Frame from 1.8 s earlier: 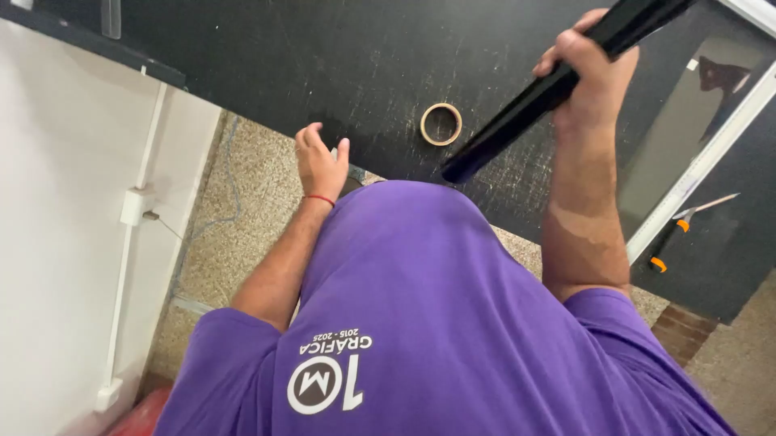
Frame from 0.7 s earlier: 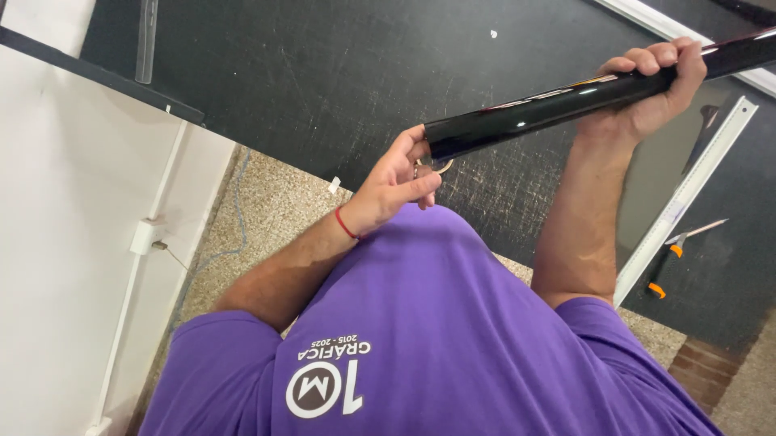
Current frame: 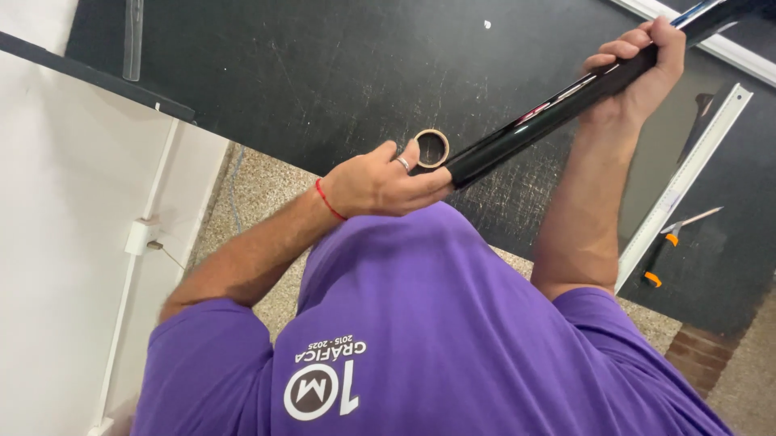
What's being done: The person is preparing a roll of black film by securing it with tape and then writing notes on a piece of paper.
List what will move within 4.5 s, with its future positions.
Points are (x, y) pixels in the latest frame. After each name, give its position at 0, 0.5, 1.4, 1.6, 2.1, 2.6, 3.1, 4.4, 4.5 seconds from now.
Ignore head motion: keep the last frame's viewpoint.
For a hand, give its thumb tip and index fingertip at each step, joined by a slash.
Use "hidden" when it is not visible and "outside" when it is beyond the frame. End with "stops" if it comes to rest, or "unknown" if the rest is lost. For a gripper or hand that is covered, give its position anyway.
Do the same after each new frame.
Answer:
roll of glossy black film: (600, 85) (615, 84) (420, 66) (399, 87) (602, 47) (597, 77) (467, 60) (385, 124) (384, 119)
strip of masking tape: (326, 181) (326, 181) (326, 181) (326, 181) hidden hidden hidden (344, 162) (369, 144)
left hand: (436, 179)/(456, 174) (441, 174)/(443, 131) (375, 42)/outside (353, 33)/outside (651, 67)/outside (654, 95)/(734, 21) (491, 66)/(481, 25) (347, 170)/(345, 167) (369, 154)/(370, 150)
right hand: (656, 18)/(649, 31) (709, 30)/(696, 38) (425, 139)/(442, 132) (427, 153)/(438, 139) (486, 106)/(511, 117) (503, 109)/(514, 109) (456, 122)/(486, 115) (417, 149)/(415, 127) (414, 145)/(412, 123)

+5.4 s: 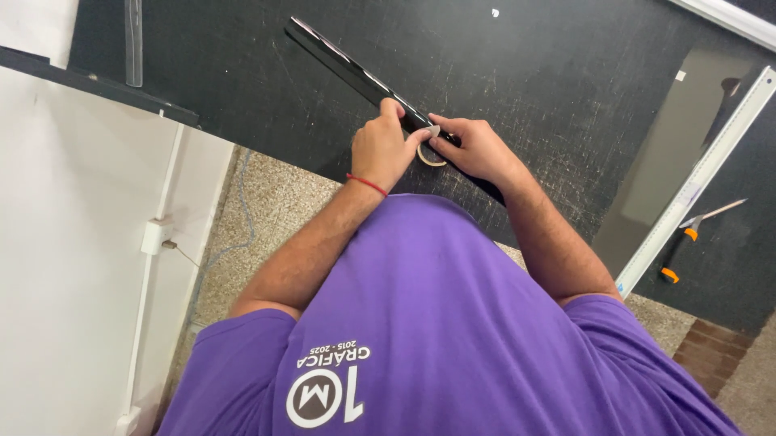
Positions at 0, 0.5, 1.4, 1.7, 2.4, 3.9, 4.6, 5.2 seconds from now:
roll of glossy black film: (406, 115) (399, 116) (395, 121) (390, 121) (386, 156) (409, 180) (409, 176) (410, 171)
strip of masking tape: (432, 131) (433, 135) (434, 143) (434, 141) (434, 168) (439, 158) (437, 151) (435, 143)
left hand: (428, 134)/(399, 118) (427, 137)/(407, 109) (424, 139)/(404, 115) (425, 139)/(405, 122) (430, 186)/(434, 143) (442, 176)/(440, 144) (437, 168)/(434, 138) (441, 159)/(430, 124)
right hand: (435, 148)/(431, 119) (433, 152)/(428, 120) (442, 156)/(426, 127) (430, 153)/(423, 131) (445, 170)/(422, 127) (450, 155)/(454, 152) (453, 139)/(457, 139) (439, 150)/(447, 144)

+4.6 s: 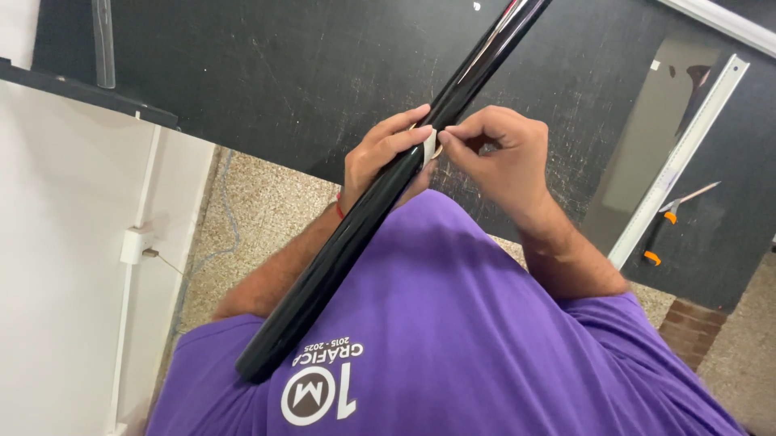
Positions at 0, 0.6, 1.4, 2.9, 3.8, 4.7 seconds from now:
roll of glossy black film: (406, 170) (406, 165) (408, 157) (406, 147) (464, 100) (487, 102)
strip of masking tape: (430, 144) (428, 137) (431, 123) (430, 124) (462, 93) (494, 104)
left hand: (433, 161)/(429, 130) (436, 152)/(425, 117) (435, 155)/(432, 121) (435, 154)/(422, 112) (445, 99)/(456, 78) (489, 114)/(499, 95)
right hand: (447, 131)/(451, 131) (433, 143)/(440, 137) (434, 128)/(444, 125) (431, 137)/(438, 126) (600, 179)/(624, 167) (618, 216)/(622, 205)

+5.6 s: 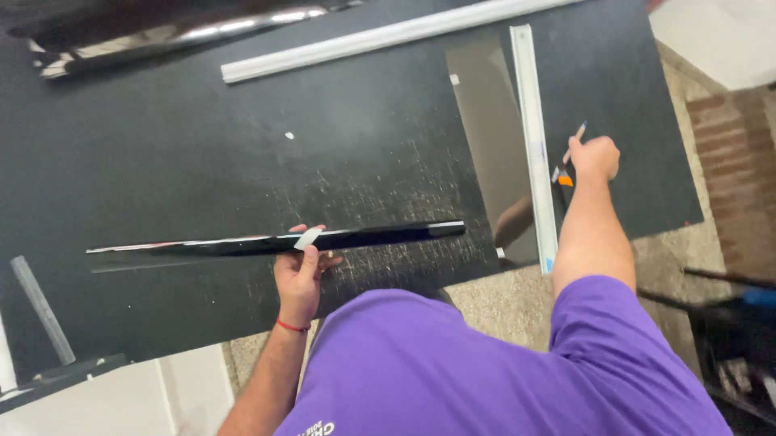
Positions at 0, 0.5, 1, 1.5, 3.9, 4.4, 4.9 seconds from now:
roll of glossy black film: (291, 242) (264, 273) (161, 395) outside outside outside outside
strip of masking tape: (308, 237) (280, 265) (170, 385) outside outside outside outside
orange ballpoint pen: (574, 145) (499, 90) (340, 223) (153, 272) outside outside outside
left hand: (310, 247)/(303, 230) (286, 275)/(275, 255) (179, 391)/(163, 373) outside outside outside outside
right hand: (574, 140)/(583, 147) (513, 91)/(519, 67) (334, 207)/(306, 190) (125, 263)/(118, 260) outside unknown

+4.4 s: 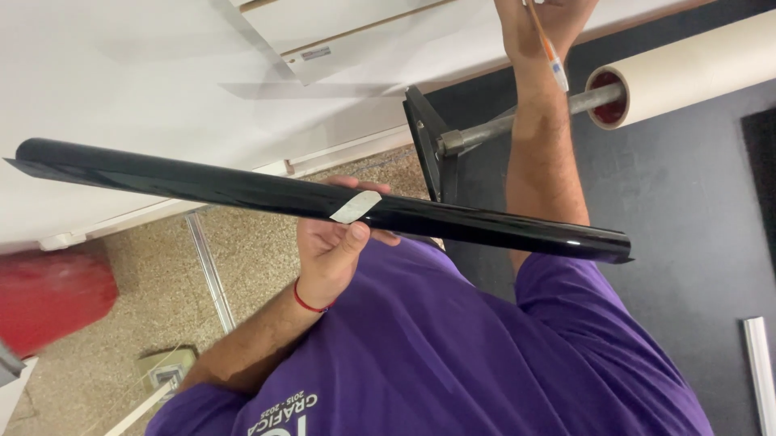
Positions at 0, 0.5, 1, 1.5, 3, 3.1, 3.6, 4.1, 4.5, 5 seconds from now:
roll of glossy black film: (343, 203) (310, 217) (315, 221) (310, 227) (310, 234) (311, 236) stops
strip of masking tape: (355, 206) (355, 210) (368, 216) (362, 216) (363, 221) stops
orange ballpoint pen: (515, 93) (488, 172) (454, 272) (435, 275) (456, 263) (458, 262) (471, 257) (467, 253) (472, 247) (474, 245)
left hand: (365, 227)/(355, 183) (368, 225)/(342, 185) (361, 237)/(358, 192) (354, 239)/(349, 192) (356, 244)/(350, 197) (357, 244)/(351, 197) (358, 246)/(351, 200) stops

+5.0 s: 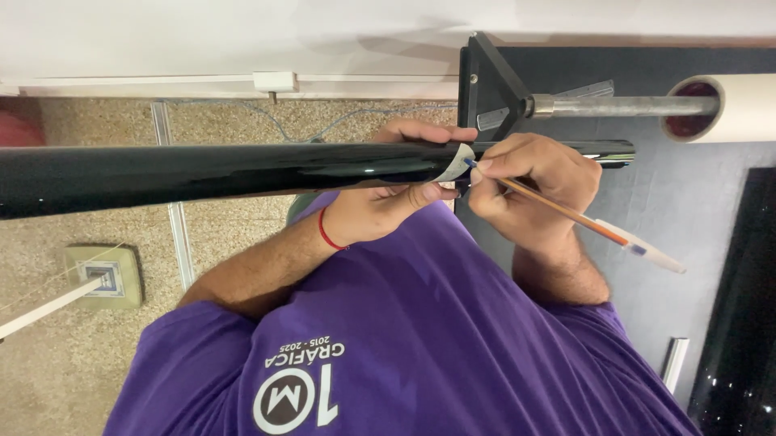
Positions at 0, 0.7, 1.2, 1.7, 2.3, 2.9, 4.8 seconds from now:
roll of glossy black film: (394, 163) (389, 168) (391, 210) (388, 415) outside outside outside
strip of masking tape: (457, 162) (449, 173) (430, 225) outside outside outside outside
orange ballpoint pen: (575, 216) (693, 248) (647, 320) outside outside outside outside
left hand: (443, 184)/(445, 134) (433, 197)/(436, 150) (411, 256)/(428, 215) outside outside outside outside
right hand: (475, 158)/(486, 175) (646, 195)/(651, 181) (649, 297)/(652, 264) outside outside outside outside

